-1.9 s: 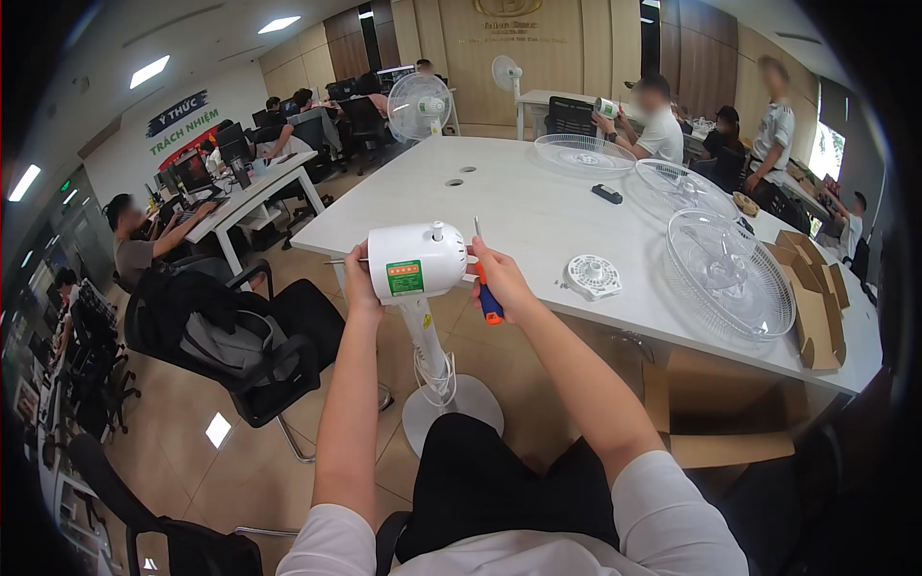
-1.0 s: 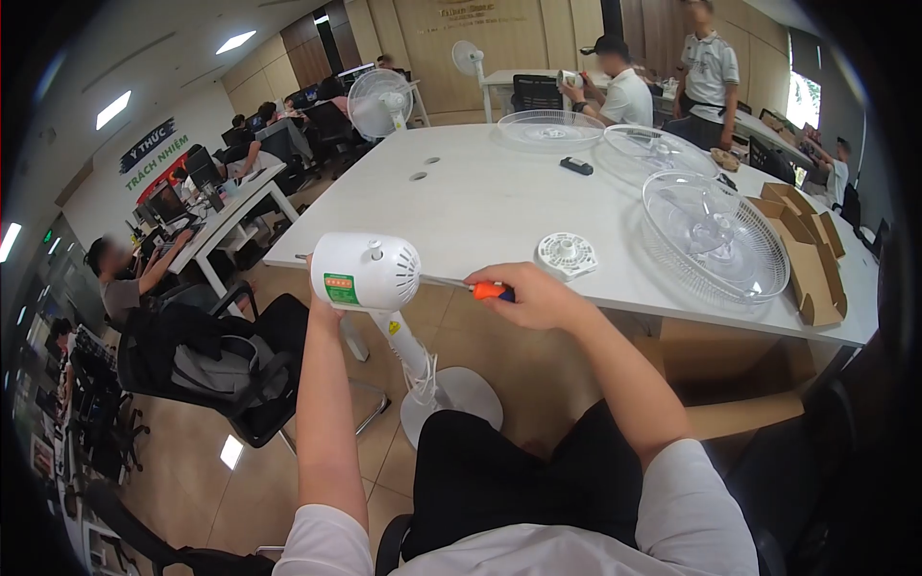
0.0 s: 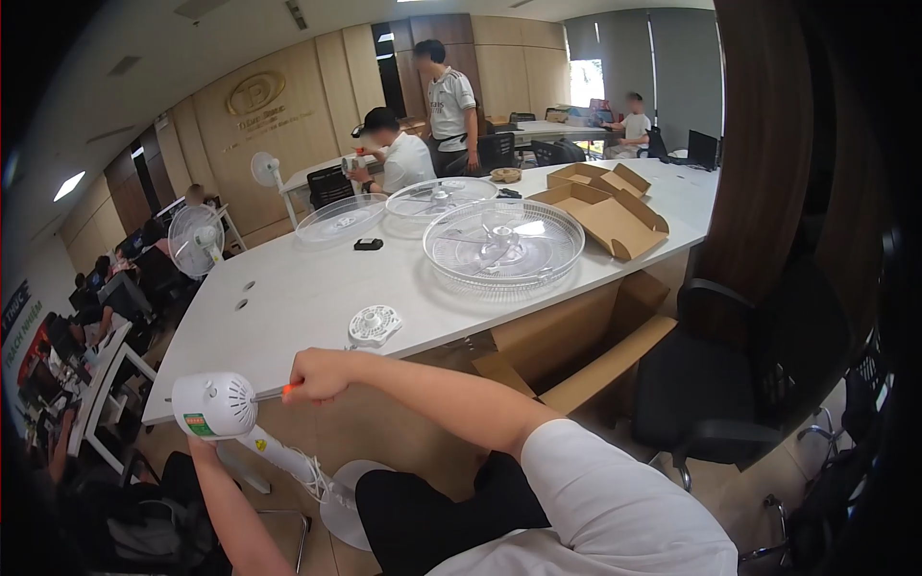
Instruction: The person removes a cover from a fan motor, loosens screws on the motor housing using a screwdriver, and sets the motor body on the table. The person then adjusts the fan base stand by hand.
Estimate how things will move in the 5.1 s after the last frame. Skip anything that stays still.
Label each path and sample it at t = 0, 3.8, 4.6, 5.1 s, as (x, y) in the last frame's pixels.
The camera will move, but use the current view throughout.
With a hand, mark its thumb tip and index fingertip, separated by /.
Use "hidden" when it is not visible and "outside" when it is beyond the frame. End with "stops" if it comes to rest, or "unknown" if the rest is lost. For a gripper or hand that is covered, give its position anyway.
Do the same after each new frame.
left hand: (188, 393)/(197, 380) (193, 393)/(199, 382) (190, 393)/(201, 382) (179, 424)/(200, 401)

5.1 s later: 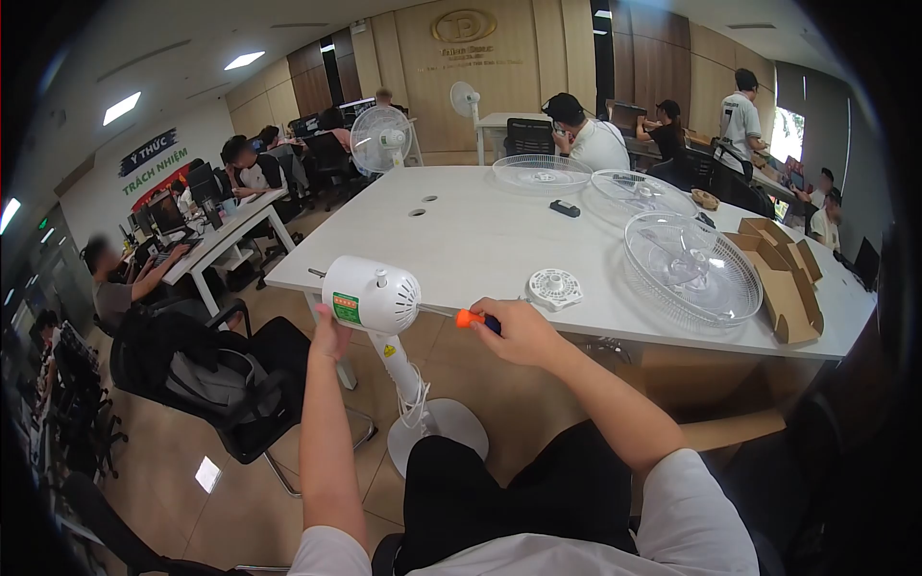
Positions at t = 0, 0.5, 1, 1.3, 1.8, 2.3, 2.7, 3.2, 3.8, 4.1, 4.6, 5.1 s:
white fan motor body with column: (377, 315) (377, 316) (375, 317) (366, 320) (348, 318) (352, 314) (350, 315) (351, 315) (352, 315) (360, 319) (373, 321) (375, 321)
left hand: (315, 299)/(347, 286) (329, 299)/(346, 285) (321, 297)/(343, 282) (313, 296)/(337, 279) (299, 300)/(324, 283) (310, 296)/(328, 278) (307, 298)/(325, 275) unknown
right hand: (478, 329)/(479, 317) (478, 336)/(484, 327) (475, 342)/(479, 327) (473, 354)/(474, 331) (478, 345)/(484, 328) (481, 350)/(482, 339) (479, 361)/(487, 337) (486, 351)/(484, 337) (486, 342)/(495, 333) (486, 339)/(485, 327) (477, 339)/(478, 322) (473, 336)/(480, 324)

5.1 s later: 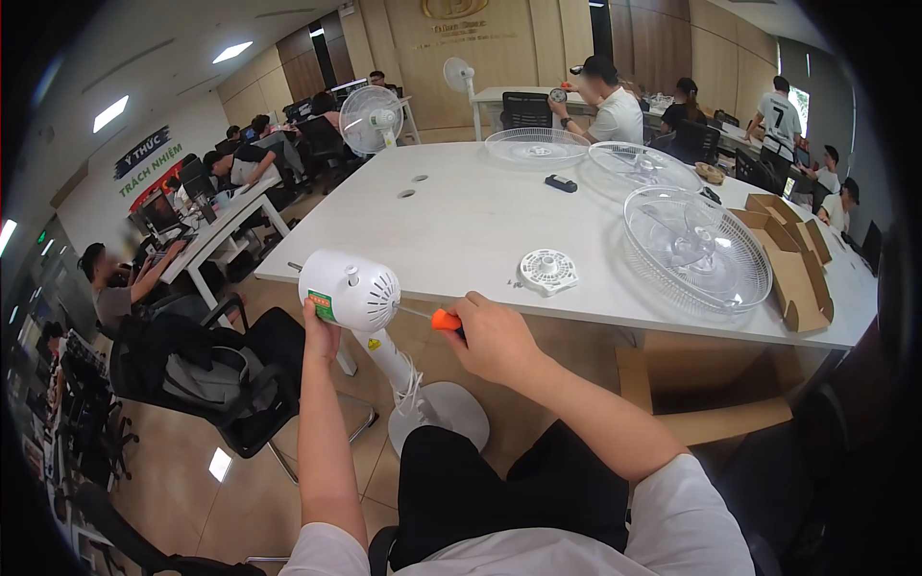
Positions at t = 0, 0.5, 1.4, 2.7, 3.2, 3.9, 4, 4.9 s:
right hand: (451, 331)/(459, 318) (444, 335)/(460, 327) (456, 331)/(463, 314) (472, 328)/(463, 308) (456, 321)/(463, 329) (456, 325)/(470, 330) (460, 328)/(476, 329) (456, 315)/(470, 340)

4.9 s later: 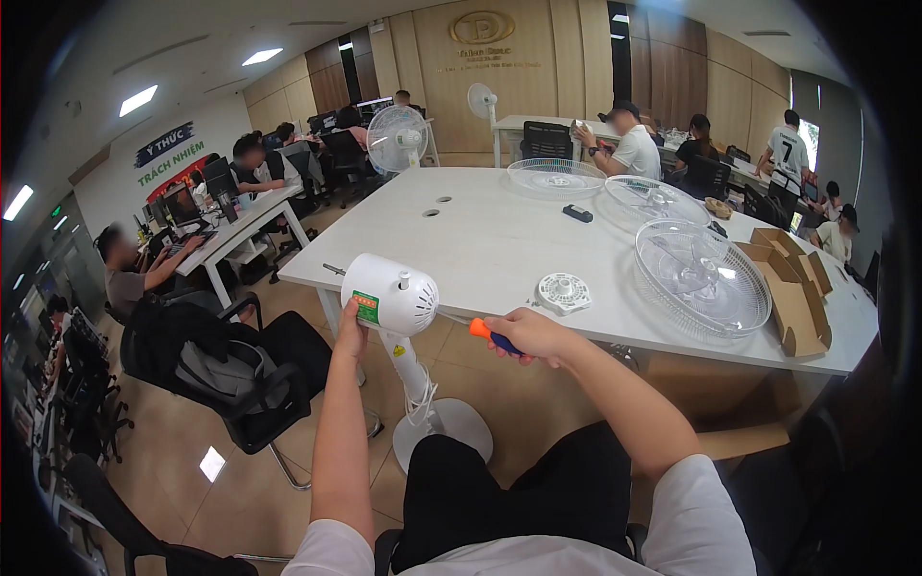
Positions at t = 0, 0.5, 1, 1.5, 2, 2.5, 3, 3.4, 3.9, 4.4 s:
right hand: (484, 322)/(493, 347) (484, 325)/(493, 337) (484, 325)/(498, 334) (482, 332)/(500, 330) (487, 317)/(489, 334) (492, 339)/(503, 326) (489, 326)/(493, 332) (500, 336)/(494, 320) (500, 345)/(506, 331) (502, 324)/(503, 345)

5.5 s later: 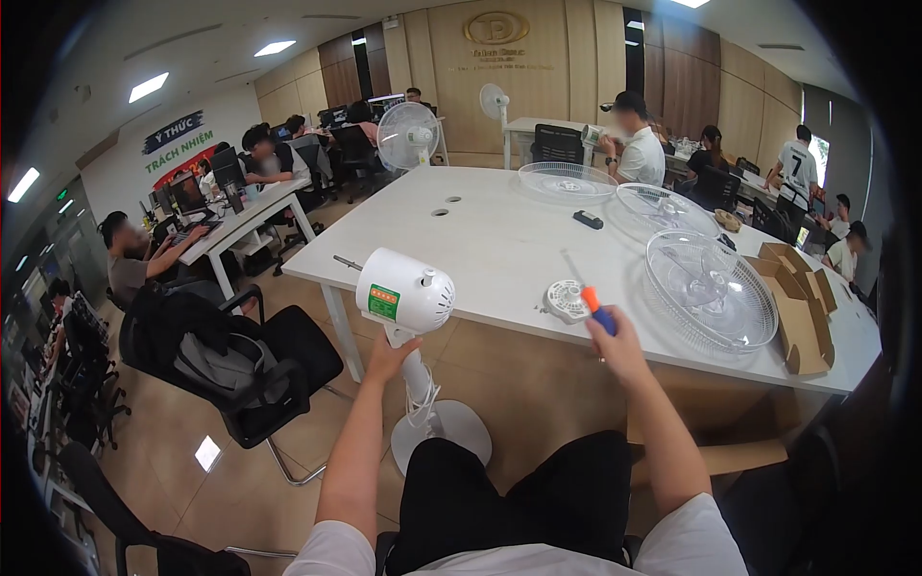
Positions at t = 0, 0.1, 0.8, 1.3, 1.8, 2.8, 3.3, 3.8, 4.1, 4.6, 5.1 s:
orange and blue screwdriver: (591, 298) (620, 296) (629, 306) stops
white fan motor body with column: (402, 317) (403, 315) (399, 318) (313, 201) (404, 192) (490, 233) (500, 234) stops
left hand: (421, 345)/(408, 327) (422, 340)/(408, 323) (417, 330)/(398, 310) (371, 213)/(375, 215) (442, 200)/(445, 217) (503, 229)/(502, 239) (507, 225)/(506, 240) (405, 312)/(401, 302) (414, 399)/(399, 389) (437, 399)/(430, 399) (458, 405)/(453, 407)
right hand: (588, 319)/(592, 320) (616, 313)/(627, 313) (604, 321)/(625, 308) (441, 406)/(471, 346) (459, 387)/(500, 323) (490, 263)/(485, 274) (497, 259)/(491, 280) (516, 253)/(503, 278) (529, 267)/(525, 280) (477, 385)/(477, 387) (464, 424)/(450, 443)

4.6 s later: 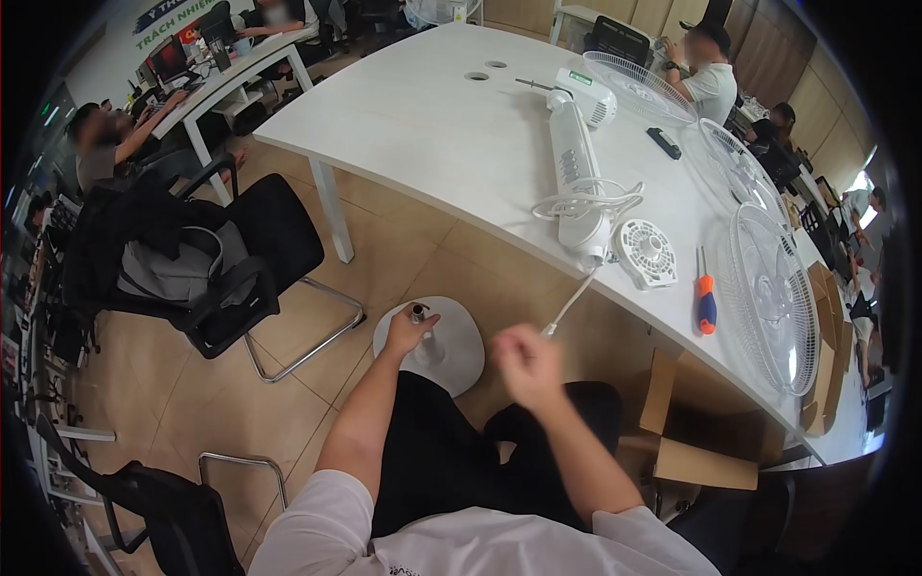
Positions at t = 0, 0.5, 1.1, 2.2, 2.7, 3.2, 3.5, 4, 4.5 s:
small white fan stand knob: (428, 336) hidden hidden (469, 371) stops
left hand: (436, 317)/(427, 312) (462, 333)/(455, 331) (471, 352)/(470, 355) stops
right hand: (501, 343)/(500, 344) (464, 351)/(444, 373) (471, 359)/(465, 373) (468, 361)/(461, 381) (464, 369)/(469, 369) (471, 360)/(461, 379) (467, 364)/(466, 372) (473, 359)/(465, 369) (465, 361)/(466, 368)

